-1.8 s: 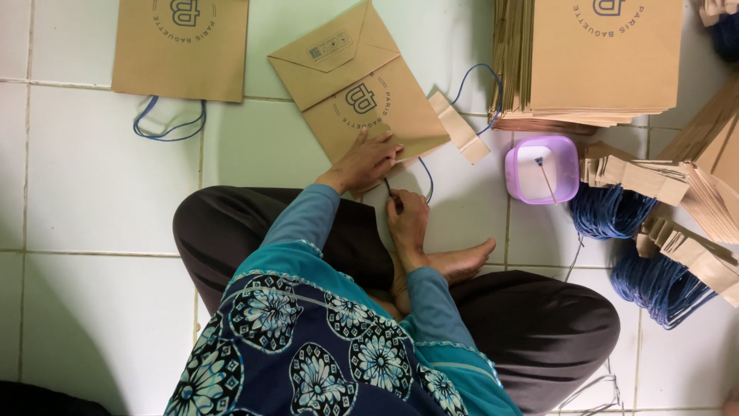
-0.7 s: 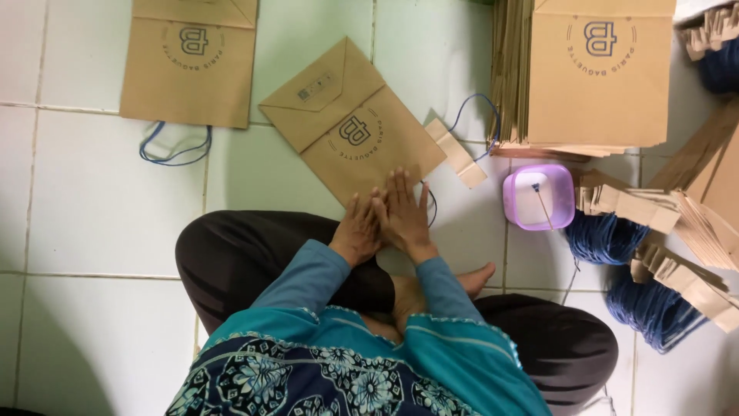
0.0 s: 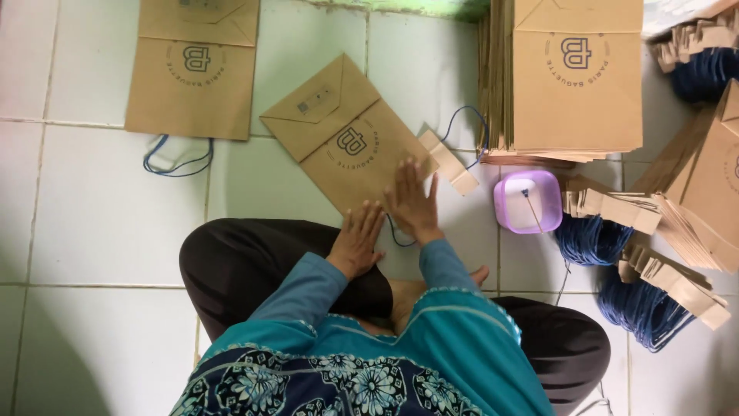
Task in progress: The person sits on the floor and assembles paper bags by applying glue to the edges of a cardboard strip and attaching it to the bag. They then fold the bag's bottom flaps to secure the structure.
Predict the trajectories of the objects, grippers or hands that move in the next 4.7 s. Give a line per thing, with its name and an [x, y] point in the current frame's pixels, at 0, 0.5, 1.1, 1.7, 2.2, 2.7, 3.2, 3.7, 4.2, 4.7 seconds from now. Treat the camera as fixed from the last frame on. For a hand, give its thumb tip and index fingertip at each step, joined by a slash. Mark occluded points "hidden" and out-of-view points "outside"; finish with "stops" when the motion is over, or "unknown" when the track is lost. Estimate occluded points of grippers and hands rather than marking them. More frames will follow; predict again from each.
brown paper bag with blue cord handle: [349, 139] [349, 137] [349, 137] [352, 138] [353, 143] [357, 128] stops
left hand: [384, 252]/[383, 215] [379, 251]/[381, 217] [374, 250]/[381, 216] [374, 248]/[380, 216] [387, 223]/[382, 194] [379, 178]/[376, 174] [380, 182]/[378, 179] stops
right hand: [385, 189]/[398, 166] [364, 208]/[370, 185] [395, 182]/[399, 162] [376, 208]/[383, 184] [397, 229]/[399, 220] [396, 240]/[394, 230] [392, 212]/[395, 190] [383, 206]/[386, 182] [374, 219]/[378, 191] [367, 225]/[373, 209]

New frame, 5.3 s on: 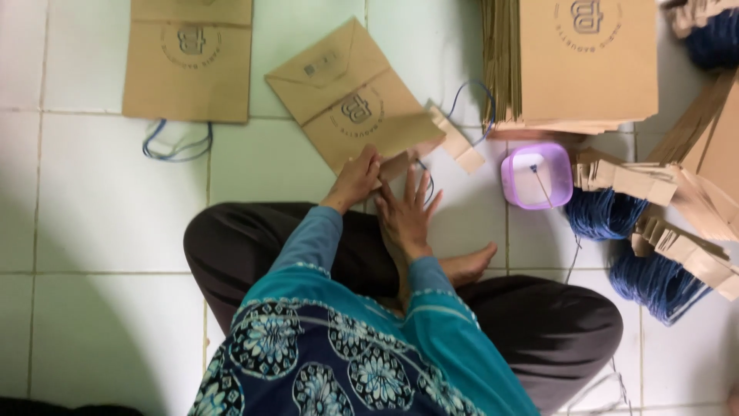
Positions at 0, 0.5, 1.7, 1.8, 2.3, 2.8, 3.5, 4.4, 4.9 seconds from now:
cardboard strip with blue cord loop: [455, 140] [455, 140] [459, 144] [462, 143] [478, 243] [468, 239] [464, 183] [482, 158] [494, 181]
thin glue stick with blue tip: [540, 186] [540, 186] [540, 186] [540, 186] [540, 186] [540, 186] [519, 186] [562, 189] [519, 205]
left hand: [377, 161]/[377, 161] [376, 163]/[375, 163] [378, 174]/[375, 171] [381, 181]/[375, 177] [460, 254]/[480, 225] [464, 236]/[471, 223] [462, 205]/[458, 176] [472, 193]/[480, 164] [471, 209]/[491, 183]
right hand: [377, 202]/[382, 182] [380, 199]/[384, 182] [471, 167]/[478, 155] [479, 174]/[482, 157] [505, 203]/[499, 194] [505, 201]/[505, 188] [522, 196]/[523, 192] [565, 207]/[565, 201] [532, 215]/[537, 210]

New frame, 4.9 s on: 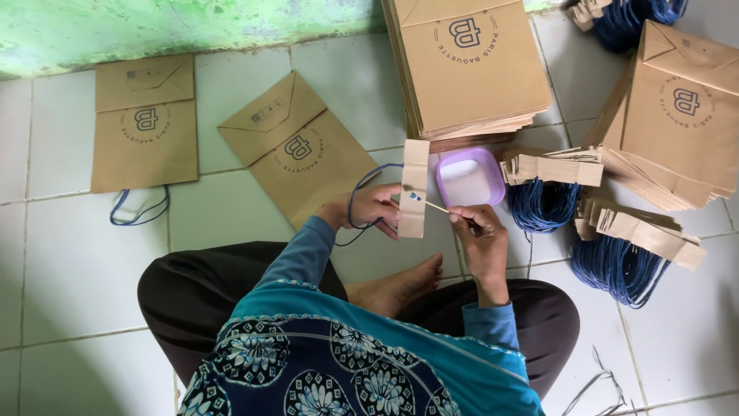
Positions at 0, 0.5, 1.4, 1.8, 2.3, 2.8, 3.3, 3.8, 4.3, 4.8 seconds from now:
cardboard strip with blue cord loop: [413, 188] [412, 209] [411, 212] [412, 218] [412, 210] [410, 207] [410, 213] [410, 210] [408, 212] [408, 216]
thin glue stick with blue tip: [434, 206] [441, 195] [430, 216] [443, 188] [419, 226] [431, 201] [440, 190] [424, 227] [444, 187] [448, 192]
left hand: [401, 218]/[420, 191] [395, 233]/[423, 201] [390, 235]/[418, 203] [392, 240]/[422, 208] [390, 233]/[419, 203] [389, 231]/[417, 199] [389, 237]/[419, 205] stops
right hand: [450, 214]/[452, 208] [460, 203]/[462, 200] [449, 221]/[445, 215] [463, 196]/[461, 192] [438, 226]/[433, 222] [449, 211]/[444, 206] [459, 200]/[456, 195] [443, 229]/[438, 226] [464, 197]/[460, 192] [469, 198]/[466, 195]

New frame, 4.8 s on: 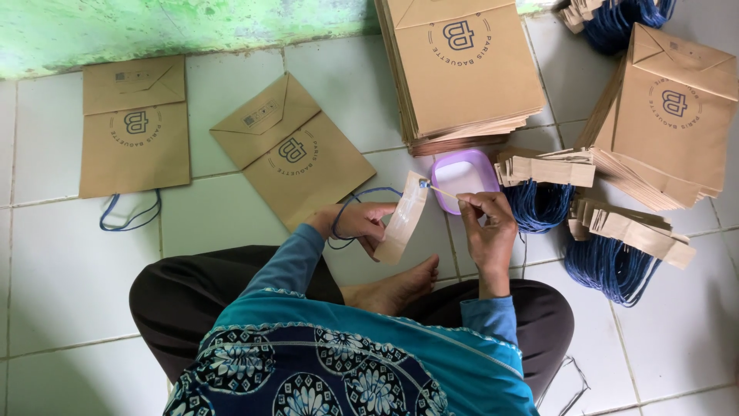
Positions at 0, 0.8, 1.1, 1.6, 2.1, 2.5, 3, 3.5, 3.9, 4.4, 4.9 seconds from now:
cardboard strip with blue cord loop: [403, 217] [391, 191] [396, 192] [406, 204] [407, 201] [408, 208] [407, 210] [406, 208] [405, 201] stops
thin glue stick with blue tip: [443, 193] [465, 195] [455, 203] [448, 191] [425, 222] [460, 179] [462, 178] [463, 179] [430, 216] [439, 197] [445, 188]
left hand: [383, 239]/[412, 210] [379, 218]/[397, 198] [380, 218]/[403, 197] [387, 228]/[418, 188] [388, 226]/[419, 186] [388, 232]/[419, 195] [386, 234]/[419, 200] [386, 230]/[418, 200] [384, 225]/[416, 190] stops
right hand: [463, 199]/[461, 196] [473, 202]/[472, 198] [463, 207]/[463, 205] [467, 198]/[467, 194] [441, 222]/[440, 217] [478, 187]/[476, 184] [481, 188]/[478, 184] [482, 187]/[480, 185] [449, 217]/[445, 214] [457, 205]/[453, 201] [468, 191]/[463, 188]

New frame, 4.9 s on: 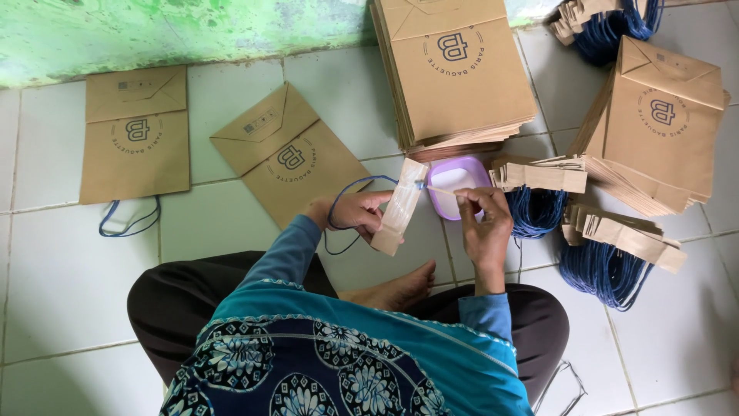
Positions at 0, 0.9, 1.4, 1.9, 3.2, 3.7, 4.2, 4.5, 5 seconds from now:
cardboard strip with blue cord loop: [401, 206] [400, 180] [404, 183] [398, 176] [393, 166] [389, 171] [381, 168] [385, 164] [394, 167]
thin glue stick with blue tip: [440, 192] [427, 198] [422, 198] [413, 219] [422, 212] [458, 191] [459, 204] [452, 211] [430, 208]
left hand: [383, 230]/[413, 195] [389, 219]/[412, 192] [389, 220]/[415, 205] [385, 214]/[407, 186] [387, 203]/[402, 175] [386, 203]/[398, 181] [381, 201]/[391, 178] [385, 196]/[393, 176] [393, 199]/[403, 182]
right hand: [462, 195]/[457, 192] [446, 206]/[441, 204] [442, 205]/[436, 205] [431, 224]/[425, 222] [440, 220]/[434, 217] [473, 204]/[472, 200] [468, 210]/[465, 206] [461, 217]/[459, 213] [452, 213]/[451, 211]

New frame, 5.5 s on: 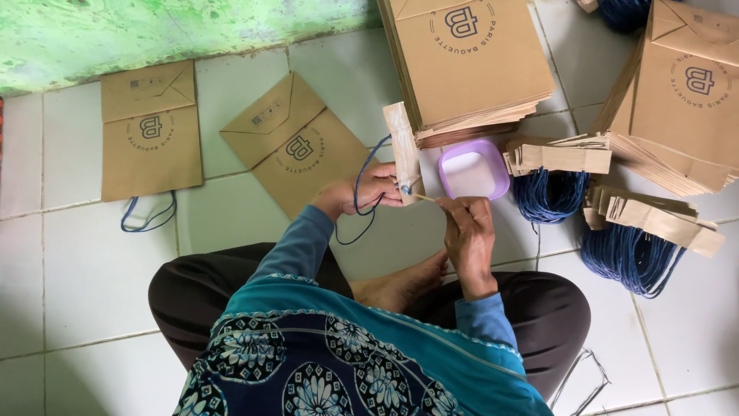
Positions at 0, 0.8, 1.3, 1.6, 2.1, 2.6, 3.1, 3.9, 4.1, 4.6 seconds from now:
cardboard strip with blue cord loop: [404, 153] [407, 155] [403, 155] [403, 160] [405, 163] [403, 160] [409, 172] [393, 159] [401, 170] [392, 157]
thin glue stick with blue tip: [425, 198] [429, 191] [430, 204] [433, 184] [436, 195] [430, 197] [425, 176] [414, 205] [422, 189] [438, 194]
left hand: [398, 192]/[416, 167] [400, 193]/[419, 172] [394, 195]/[412, 174] [395, 196]/[415, 177] [398, 200]/[418, 182] [394, 197]/[414, 178] [398, 209]/[418, 193] [388, 192]/[405, 176] [392, 206]/[408, 193] [387, 192]/[402, 174]
right hand: [448, 202]/[440, 203] [450, 194]/[445, 194] [450, 205]/[443, 207] [453, 188]/[446, 189] [456, 196]/[451, 199] [449, 201]/[443, 203] [447, 182]/[440, 181] [431, 205]/[425, 207] [441, 191]/[437, 194] [456, 198]/[452, 197]

